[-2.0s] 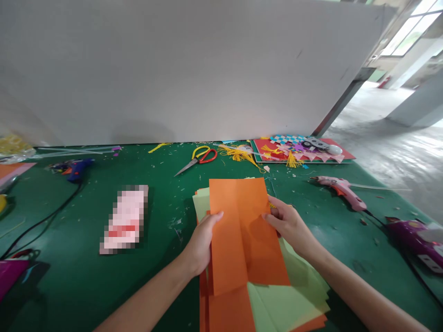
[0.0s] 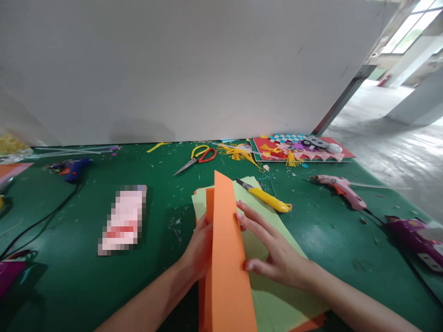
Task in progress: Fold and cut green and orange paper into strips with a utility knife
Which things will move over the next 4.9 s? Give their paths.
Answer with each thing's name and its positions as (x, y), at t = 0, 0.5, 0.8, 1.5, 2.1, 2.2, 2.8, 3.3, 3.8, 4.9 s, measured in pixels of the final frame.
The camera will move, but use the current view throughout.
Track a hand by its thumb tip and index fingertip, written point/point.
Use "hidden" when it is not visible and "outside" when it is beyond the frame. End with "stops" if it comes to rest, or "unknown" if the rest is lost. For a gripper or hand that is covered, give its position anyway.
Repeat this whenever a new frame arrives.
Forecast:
orange paper sheet: (229, 251) (239, 261) (236, 258) (234, 256) (242, 269) (242, 271) (244, 276) (241, 277) (240, 278) (248, 280)
left hand: (231, 216)/(234, 210) (240, 229)/(242, 218) (232, 224)/(246, 222) (238, 220)/(243, 217) (257, 247)/(263, 240) (258, 249)/(265, 240) (233, 218)/(271, 254) (232, 217)/(268, 249) (235, 218)/(269, 250) (246, 226)/(276, 264)
right hand: (244, 271)/(237, 216) (238, 274)/(227, 231) (239, 265)/(229, 225) (245, 250)/(239, 222) (255, 213)/(250, 227) (254, 216)/(253, 229) (245, 230)/(244, 239) (244, 234)/(240, 211) (247, 231)/(236, 215) (251, 225)/(247, 235)

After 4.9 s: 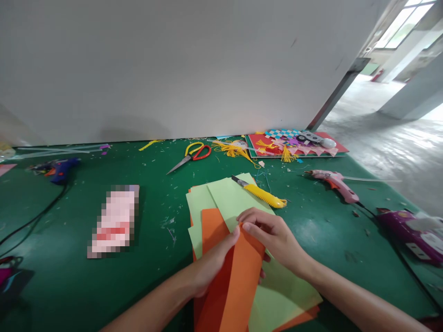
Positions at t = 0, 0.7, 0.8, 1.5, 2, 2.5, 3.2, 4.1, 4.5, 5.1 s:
orange paper sheet: (242, 279) (243, 279) (243, 279) (245, 280) (247, 280) (246, 279) (237, 263) (234, 245) stops
left hand: (239, 224)/(270, 261) (241, 228)/(262, 258) (249, 238)/(255, 254) (258, 251)/(260, 260) (257, 249)/(256, 261) (254, 241)/(260, 252) (242, 224)/(251, 232) (233, 218)/(239, 223) (232, 215)/(237, 220) (229, 213)/(238, 216)
right hand: (244, 223)/(240, 233) (245, 222)/(241, 233) (244, 222)/(243, 233) (246, 221)/(244, 232) (246, 221)/(245, 232) (249, 218)/(245, 217) (247, 214)/(253, 231) (240, 216)/(252, 235) (239, 217)/(252, 237) (236, 222)/(253, 245)

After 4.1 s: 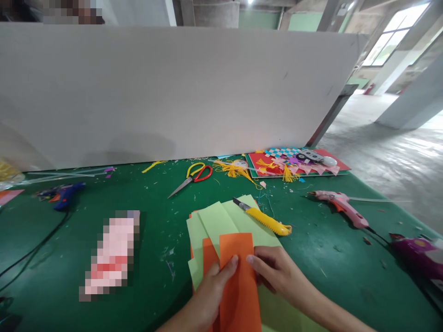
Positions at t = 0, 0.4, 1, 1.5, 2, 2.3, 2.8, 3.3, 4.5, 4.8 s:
orange paper sheet: (239, 289) (238, 286) (236, 285) (238, 281) (237, 282) (237, 283) (236, 283) (235, 282) (232, 278) (233, 278)
left hand: (237, 254)/(244, 259) (236, 251)/(242, 254) (233, 248)/(243, 250) (238, 257)/(245, 257) (234, 251)/(249, 256) (232, 248)/(249, 251) (230, 246)/(248, 251) (228, 246)/(246, 250) (221, 241)/(243, 249) (220, 240)/(241, 246)
right hand: (245, 253)/(258, 275) (243, 253)/(258, 277) (240, 260)/(259, 286) (242, 253)/(258, 277) (243, 262)/(263, 285) (242, 264)/(265, 285) (243, 264)/(265, 284) (243, 269)/(265, 289) (245, 281)/(270, 302) (248, 286)/(276, 306)

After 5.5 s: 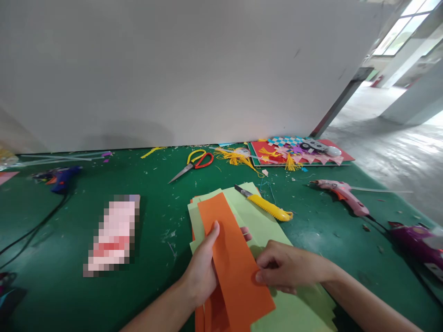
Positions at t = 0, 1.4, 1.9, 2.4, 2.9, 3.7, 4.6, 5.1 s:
orange paper sheet: (233, 257) (231, 258) (231, 258) (238, 265) (242, 261) (247, 263) (253, 268) (258, 285)
left hand: (219, 222)/(241, 229) (218, 220)/(239, 224) (219, 220)/(240, 225) (235, 232)/(250, 238) (247, 244)/(253, 238) (261, 290)/(264, 250) (267, 301)/(270, 257) (243, 250)/(241, 270)
right hand: (259, 279)/(278, 289) (266, 300)/(277, 329) (271, 303)/(282, 326) (250, 274)/(276, 290) (250, 240)/(268, 257) (261, 221)/(273, 233) (269, 214)/(265, 225) (253, 247)/(253, 256)

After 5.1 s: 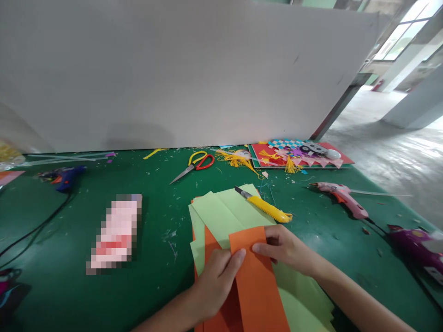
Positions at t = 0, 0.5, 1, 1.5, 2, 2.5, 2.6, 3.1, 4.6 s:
orange paper sheet: (257, 283) (260, 292) (259, 292) (248, 286) (236, 281) (239, 284) (239, 284) (239, 284) (250, 262)
left hand: (242, 249)/(240, 269) (247, 252)/(245, 274) (244, 251)/(238, 274) (238, 242)/(226, 264) (227, 238)/(223, 251) (226, 243)/(223, 252) (226, 242)/(223, 252) (226, 243)/(223, 251) (244, 247)/(230, 266)
right hand: (252, 246)/(252, 255) (249, 241)/(257, 251) (248, 244)/(257, 254) (252, 230)/(268, 251) (249, 232)/(239, 232) (247, 235)/(240, 236) (248, 238)/(241, 236) (249, 261)/(238, 234) (250, 236)/(258, 248)

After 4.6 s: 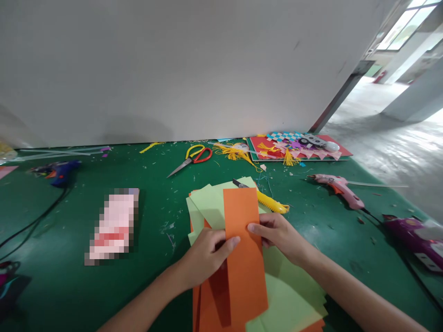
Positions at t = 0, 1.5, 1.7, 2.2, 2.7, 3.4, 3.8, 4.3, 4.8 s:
orange paper sheet: (245, 251) (233, 246) (234, 247) (233, 246) (228, 221) (222, 269) (235, 274) (238, 279) (238, 279)
left hand: (239, 237)/(226, 255) (224, 226)/(219, 237) (224, 226)/(220, 237) (224, 226)/(221, 235) (219, 216)/(213, 234) (218, 213)/(221, 200) (234, 231)/(230, 208) (236, 234)/(234, 212) (237, 235)/(237, 215)
right hand: (246, 226)/(253, 238) (249, 258)/(238, 221) (253, 275)/(240, 220) (254, 299)/(240, 225) (247, 230)/(243, 223) (257, 234)/(237, 234) (246, 225)/(242, 217) (242, 232)/(251, 242) (242, 232)/(253, 242)

